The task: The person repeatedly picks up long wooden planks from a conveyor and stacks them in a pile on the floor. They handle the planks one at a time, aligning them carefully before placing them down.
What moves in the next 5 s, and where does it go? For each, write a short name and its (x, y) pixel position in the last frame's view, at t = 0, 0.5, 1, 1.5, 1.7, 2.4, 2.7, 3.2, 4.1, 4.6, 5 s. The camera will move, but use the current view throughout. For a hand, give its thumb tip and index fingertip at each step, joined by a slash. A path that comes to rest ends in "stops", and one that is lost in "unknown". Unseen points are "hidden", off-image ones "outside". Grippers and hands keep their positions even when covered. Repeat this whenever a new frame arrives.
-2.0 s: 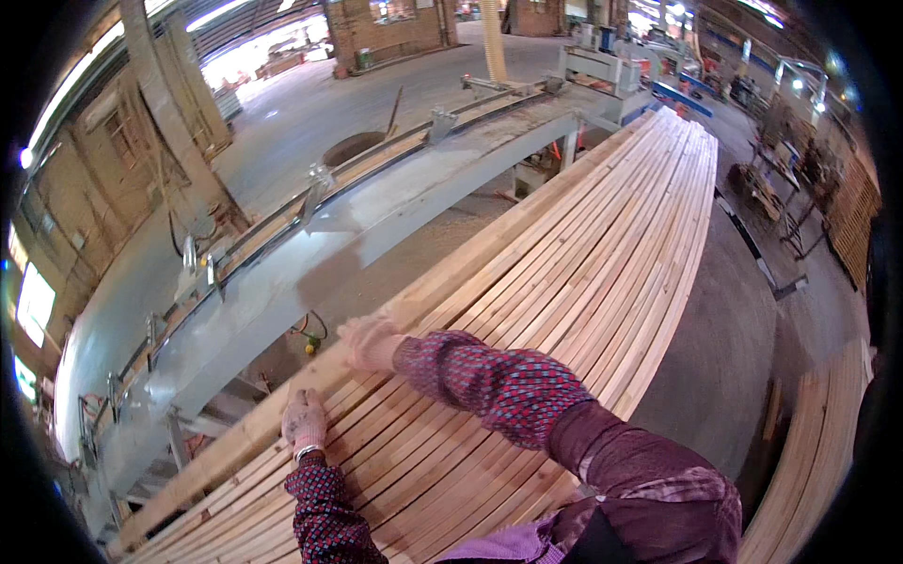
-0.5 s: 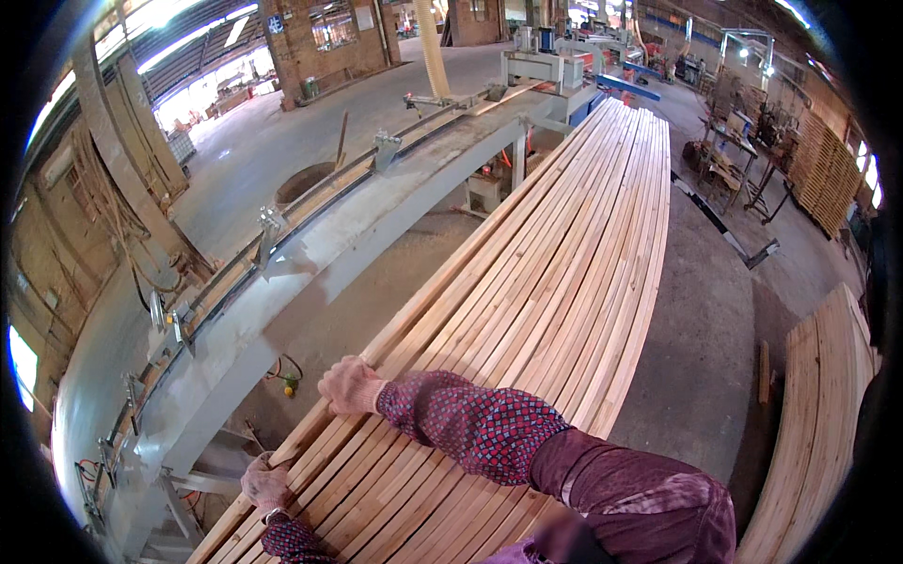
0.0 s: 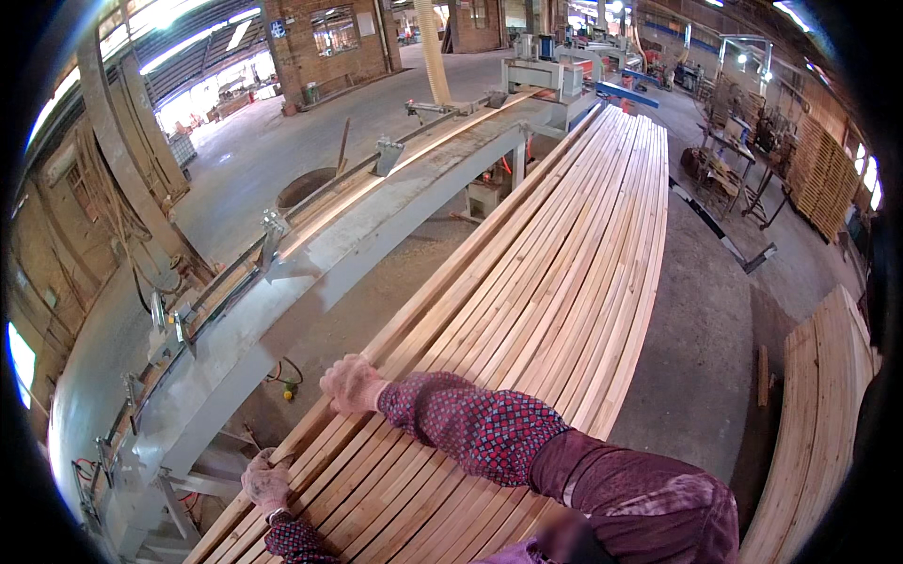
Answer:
long wooden plank: (316, 416) (321, 413) (318, 416) (313, 418) (314, 421) (315, 419) (317, 417) (317, 416) (309, 429) (318, 420) (316, 437)
long wooden plank: (395, 166) (395, 166) (395, 166) (395, 166) (395, 166) (395, 166) (395, 166) (395, 166) (395, 166) (395, 166) (317, 413)
left hand: (287, 459)/(271, 453) (288, 457)/(274, 450) (303, 444)/(286, 440) (301, 445)/(288, 441) (301, 448)/(287, 444) (292, 453)/(275, 448) (289, 457)/(274, 452) (289, 455)/(272, 450) (297, 449)/(279, 446) stops
right hand: (336, 405)/(339, 391) (339, 398)/(343, 387) (348, 387)/(347, 374) (351, 382)/(347, 368) (350, 386)/(346, 372) (339, 397)/(343, 386) (338, 402)/(341, 389) (336, 402)/(340, 389) (336, 404)/(346, 383) (309, 372)/(318, 356) (318, 400)/(339, 387)

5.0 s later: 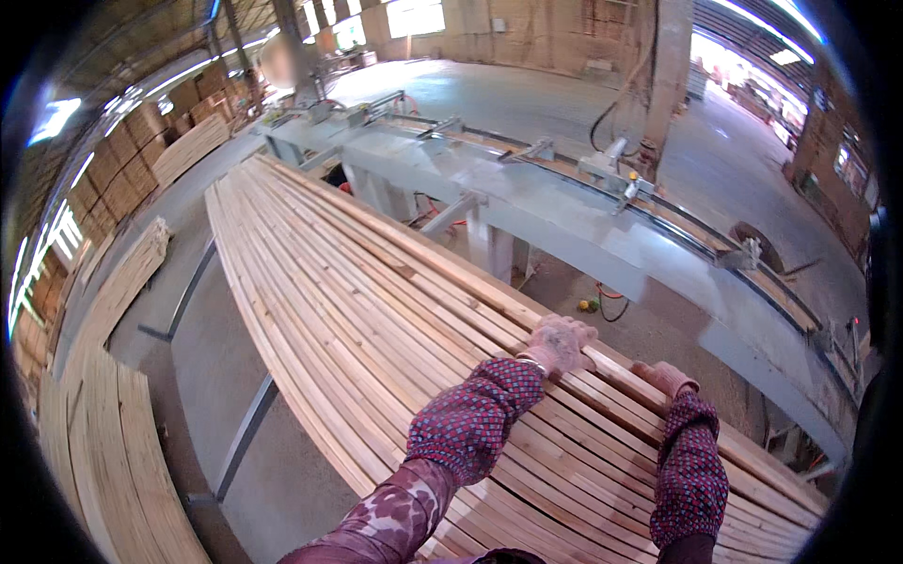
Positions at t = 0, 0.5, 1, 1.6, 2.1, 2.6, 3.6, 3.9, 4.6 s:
long wooden plank: (614, 364) (591, 388) (646, 379) (666, 408) stops
left hand: (590, 368)/(589, 338) (594, 366)/(594, 333) (595, 364)/(592, 338) (568, 345)/(577, 318) stops
right hand: (635, 368)/(644, 382) (648, 379)/(658, 387) (648, 381)/(656, 391) (623, 374)/(644, 371) stops

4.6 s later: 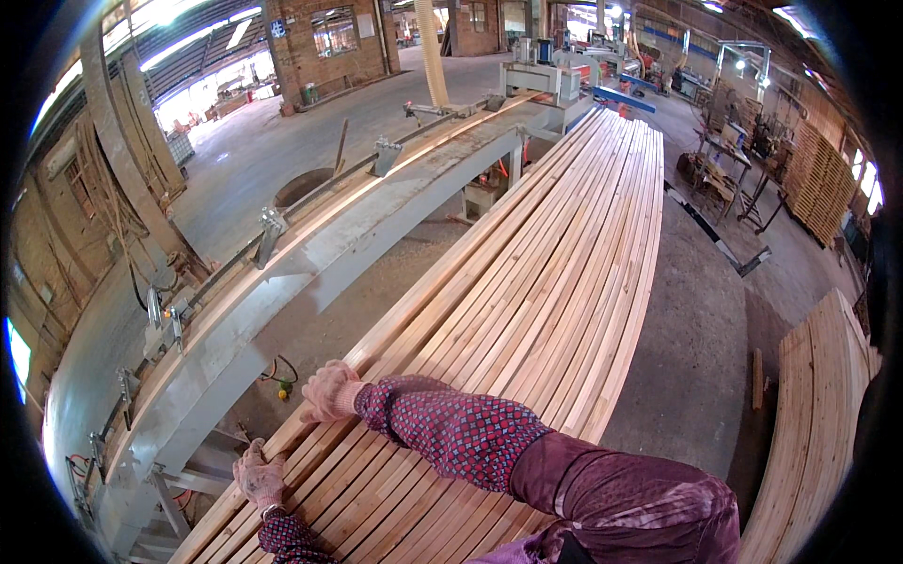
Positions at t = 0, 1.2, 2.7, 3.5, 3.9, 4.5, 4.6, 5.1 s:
long wooden plank: (299, 235) (299, 235) (293, 402) stops
right hand: (306, 419)/(320, 395) (307, 418)/(321, 394) (298, 388)/(315, 370) (305, 400)/(325, 381) stops

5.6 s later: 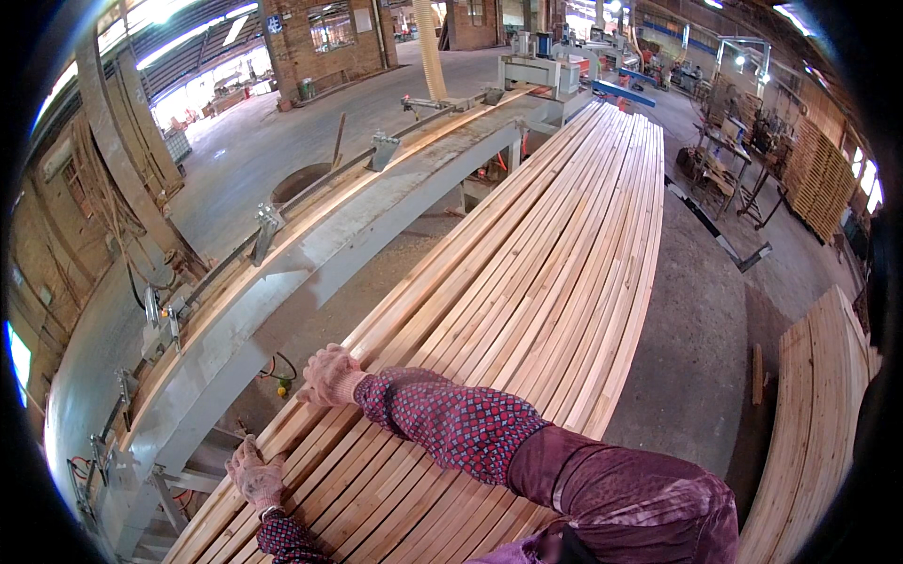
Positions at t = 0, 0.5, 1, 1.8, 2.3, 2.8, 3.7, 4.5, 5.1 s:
long wooden plank: (299, 230) (299, 230) (299, 230) (299, 230) (299, 230) (299, 230) (283, 397) stops

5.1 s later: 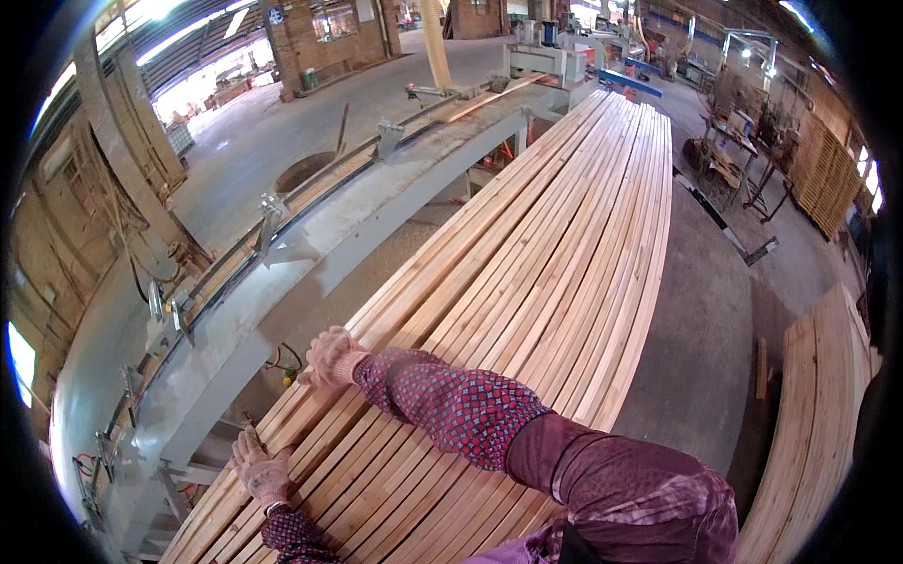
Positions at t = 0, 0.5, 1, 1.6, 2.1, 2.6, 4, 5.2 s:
long wooden plank: (491, 97) (491, 97) (491, 97) (491, 97) (491, 97) (491, 97) (491, 97) (283, 381)
right hand: (303, 380)/(323, 361) (302, 385)/(322, 360) (322, 409)/(316, 367) stops

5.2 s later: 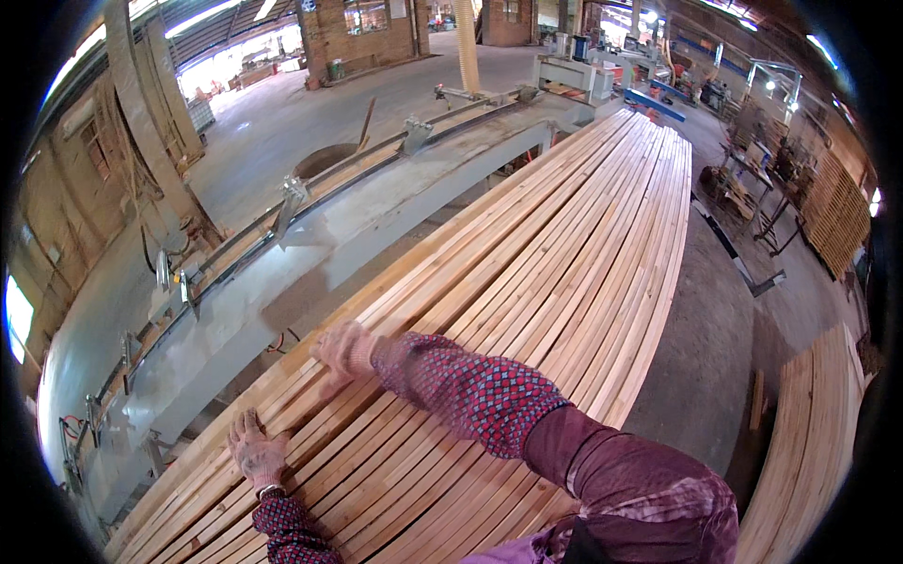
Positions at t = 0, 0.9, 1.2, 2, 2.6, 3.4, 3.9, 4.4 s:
long wooden plank: (293, 375) (293, 375) (299, 401) (292, 380) (291, 385) hidden hidden hidden
long wooden plank: (289, 365) (310, 357) (298, 380) (288, 374) (287, 378) (283, 413) (293, 395) (295, 400)
left hand: (284, 437)/(249, 411) (311, 436)/(265, 414) (307, 438)/(259, 418) (281, 437)/(246, 398) (264, 417)/(247, 405) (241, 448)/(236, 448) (232, 437)/(228, 448) (237, 442)/(234, 455)
right hand: (325, 392)/(327, 354) (311, 344)/(331, 330) (324, 362)/(337, 342) (332, 407)/(308, 349) (315, 398)/(310, 357) (307, 395)/(327, 375) (309, 382)/(333, 363) (315, 386)/(338, 368)

